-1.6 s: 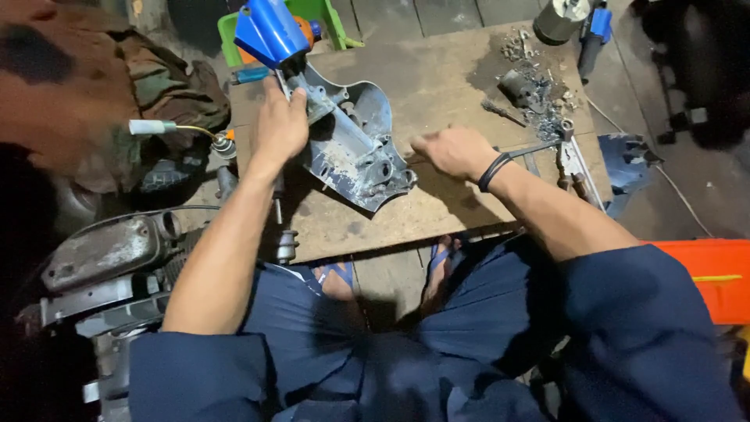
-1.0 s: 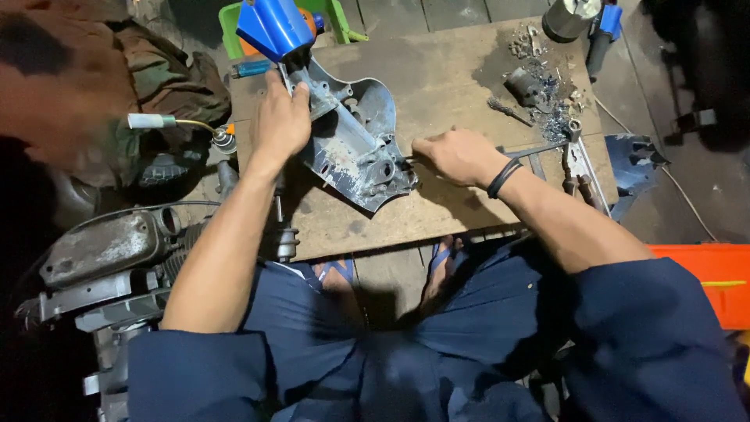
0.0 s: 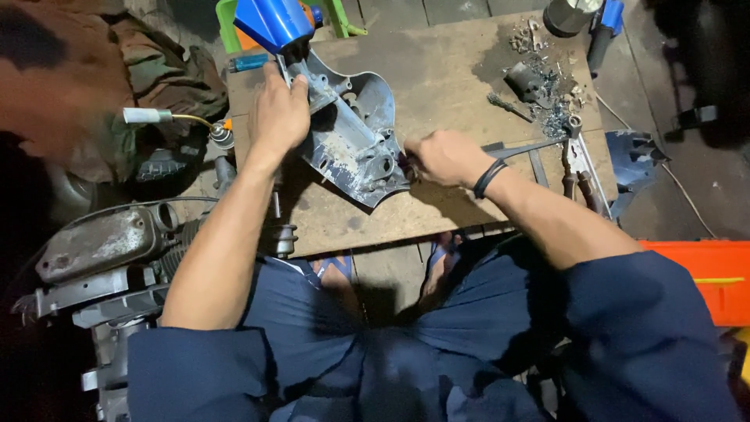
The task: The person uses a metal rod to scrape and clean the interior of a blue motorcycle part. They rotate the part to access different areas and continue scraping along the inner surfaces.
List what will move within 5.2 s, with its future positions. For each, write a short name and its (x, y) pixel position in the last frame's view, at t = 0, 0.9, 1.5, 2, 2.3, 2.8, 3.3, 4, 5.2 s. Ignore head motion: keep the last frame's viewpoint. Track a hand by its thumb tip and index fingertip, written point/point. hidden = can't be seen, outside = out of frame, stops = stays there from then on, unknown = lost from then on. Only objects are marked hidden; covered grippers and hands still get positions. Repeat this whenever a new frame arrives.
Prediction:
blue motorcycle handlebar housing with grey interior: (332, 109) (332, 110) (333, 111) (332, 110) (331, 111) (331, 110) (332, 109) (333, 110) (334, 93)
thin metal scraping rod: (405, 155) (404, 161) (406, 169) hidden hidden hidden (399, 169) (405, 160) (395, 133)
left hand: (298, 75)/(266, 61) (297, 73)/(270, 63) (297, 76)/(279, 69) (298, 74)/(267, 61) (298, 74)/(265, 63) (297, 74)/(270, 63) (298, 73)/(263, 61) (295, 72)/(267, 62) (294, 53)/(269, 40)
right hand: (417, 160)/(420, 157) (417, 169)/(410, 161) (423, 175)/(413, 170) (415, 173)/(409, 168) (410, 170)/(413, 169) (407, 168)/(409, 170) (411, 179)/(413, 180) (410, 164)/(420, 166) (401, 150)/(406, 155)

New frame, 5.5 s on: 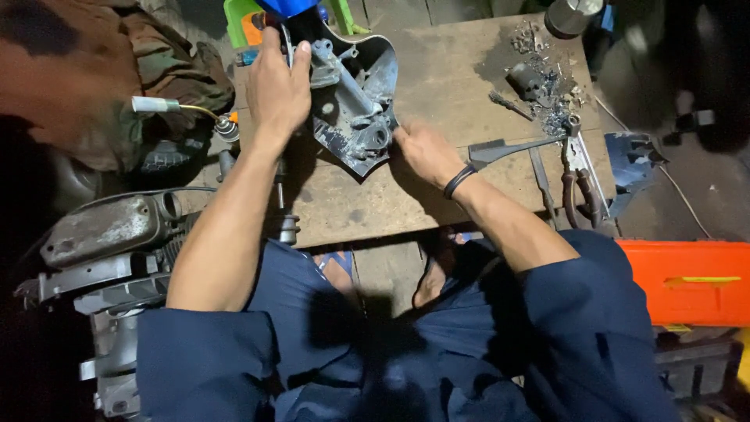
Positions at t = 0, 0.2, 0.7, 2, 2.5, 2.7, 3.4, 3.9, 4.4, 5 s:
left hand: (304, 44)/(275, 29) (307, 42)/(284, 34) (307, 42)/(289, 56) (312, 41)/(295, 52) (310, 43)/(291, 51) (307, 42)/(290, 49) (303, 40)/(287, 39) (312, 38)/(278, 22) (301, 41)/(286, 30) (302, 43)/(295, 46)
right hand: (395, 127)/(395, 121) (400, 143)/(401, 148) (407, 132)/(407, 140) (409, 140)/(409, 141) (415, 144)/(410, 144) (407, 147)/(407, 152) (394, 144)/(404, 153) (412, 157)/(413, 158) (405, 155)/(409, 159) (400, 156)/(408, 160)

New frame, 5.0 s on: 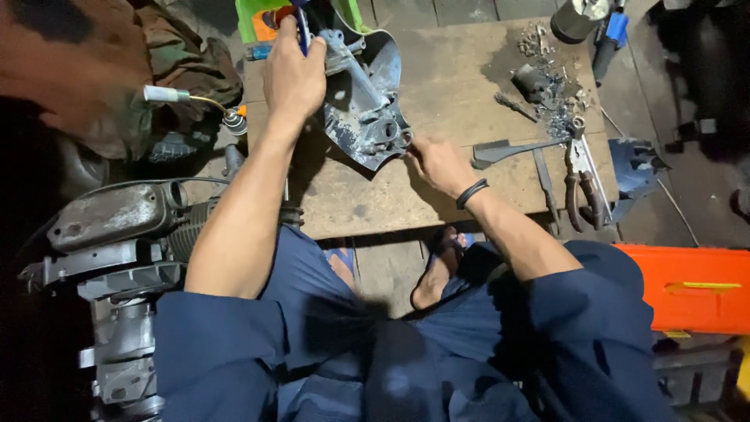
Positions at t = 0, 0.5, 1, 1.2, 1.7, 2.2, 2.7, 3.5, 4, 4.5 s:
left hand: (317, 36)/(310, 39) (313, 36)/(282, 18) (309, 41)/(279, 21) (313, 36)/(307, 31) (310, 38)/(284, 18) (309, 38)/(298, 28) (305, 40)/(302, 39) (304, 40)/(299, 38) (305, 38)/(292, 29) (308, 38)/(301, 32)
right hand: (407, 153)/(416, 157) (398, 149)/(410, 155) (401, 151)/(401, 146) (406, 150)/(400, 148) (412, 153)/(408, 152) (412, 152)/(408, 151) (412, 143)/(410, 145) (417, 137)/(421, 144) (415, 142)/(415, 146) (414, 141)/(413, 143)

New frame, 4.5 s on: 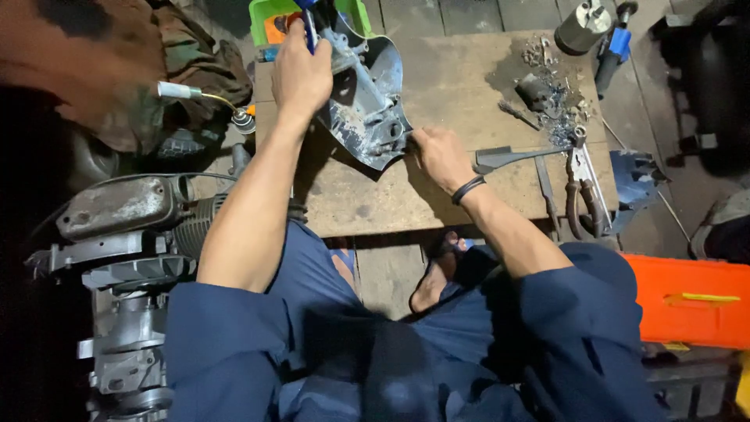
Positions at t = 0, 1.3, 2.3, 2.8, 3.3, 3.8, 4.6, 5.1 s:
thin metal scraping rod: hidden (411, 131) (404, 131) (413, 121) (411, 127) (409, 93) (404, 105) (400, 81)
left hand: (321, 40)/(314, 33) (325, 38)/(322, 33) (323, 41)/(315, 29) (322, 39)/(322, 40) (327, 34)/(311, 22) (336, 31)/(329, 26) (339, 38)/(328, 29) (340, 41)/(318, 24)
right hand: (419, 144)/(418, 145) (412, 128)/(414, 130) (403, 136)/(403, 132) (415, 121)/(421, 125) (410, 130)/(416, 133) (414, 97)/(413, 91) (409, 105)/(422, 112) (407, 82)/(408, 84)

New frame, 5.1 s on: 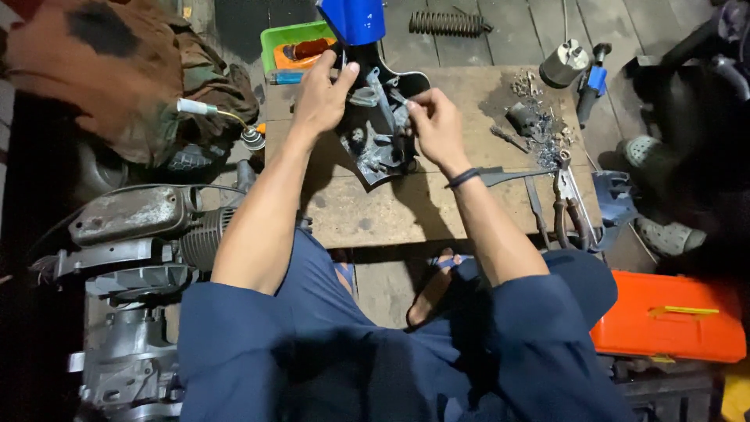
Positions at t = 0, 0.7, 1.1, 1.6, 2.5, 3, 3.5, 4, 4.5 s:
blue motorcycle handlebar housing with grey interior: (375, 96) (385, 94) (408, 83) (408, 81) (411, 78) stops
thin metal scraping rod: (404, 102) (438, 112) (434, 107) (438, 114) (439, 109) (436, 120) (434, 122) (437, 116) (431, 119)
left hand: (354, 64)/(332, 50) (358, 58)/(349, 69) (417, 66)/(383, 39) (412, 64)/(384, 42) (400, 78)/(382, 63) stops
right hand: (411, 103)/(412, 104) (443, 112)/(445, 99) (436, 111)/(442, 112) (458, 114)/(447, 119) (462, 109)/(445, 106) (463, 122)/(440, 117) (458, 116)/(439, 120) (460, 116)/(441, 114) (450, 119)/(441, 122)

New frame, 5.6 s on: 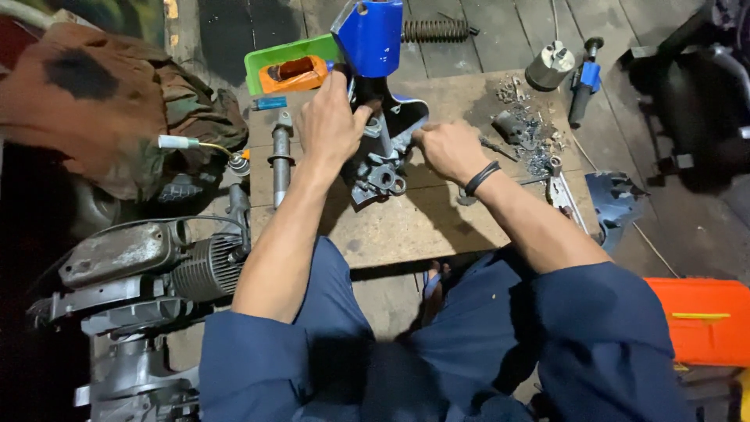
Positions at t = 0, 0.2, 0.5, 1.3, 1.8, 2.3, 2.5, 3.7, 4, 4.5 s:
blue motorcycle handlebar housing with grey interior: (377, 104) (376, 103) (375, 104) (376, 104) (374, 103) (372, 102) (370, 102) (374, 97) (377, 130) (379, 144)
left hand: (369, 101)/(347, 91) (368, 104)/(345, 93) (366, 103)/(344, 91) (372, 100)/(346, 91) (372, 100)/(344, 91) (371, 98)/(343, 90) (373, 97)/(341, 87) (374, 108)/(346, 87) (379, 150)/(353, 127) (372, 156)/(350, 129)
right hand: (426, 137)/(419, 142) (421, 136)/(411, 140) (431, 138)/(414, 138) (424, 135)/(421, 142) (428, 133)/(423, 131) (420, 113)/(429, 122) (421, 123)/(421, 124) (420, 137)/(419, 142) (413, 164)/(415, 152) (425, 175)/(420, 174)

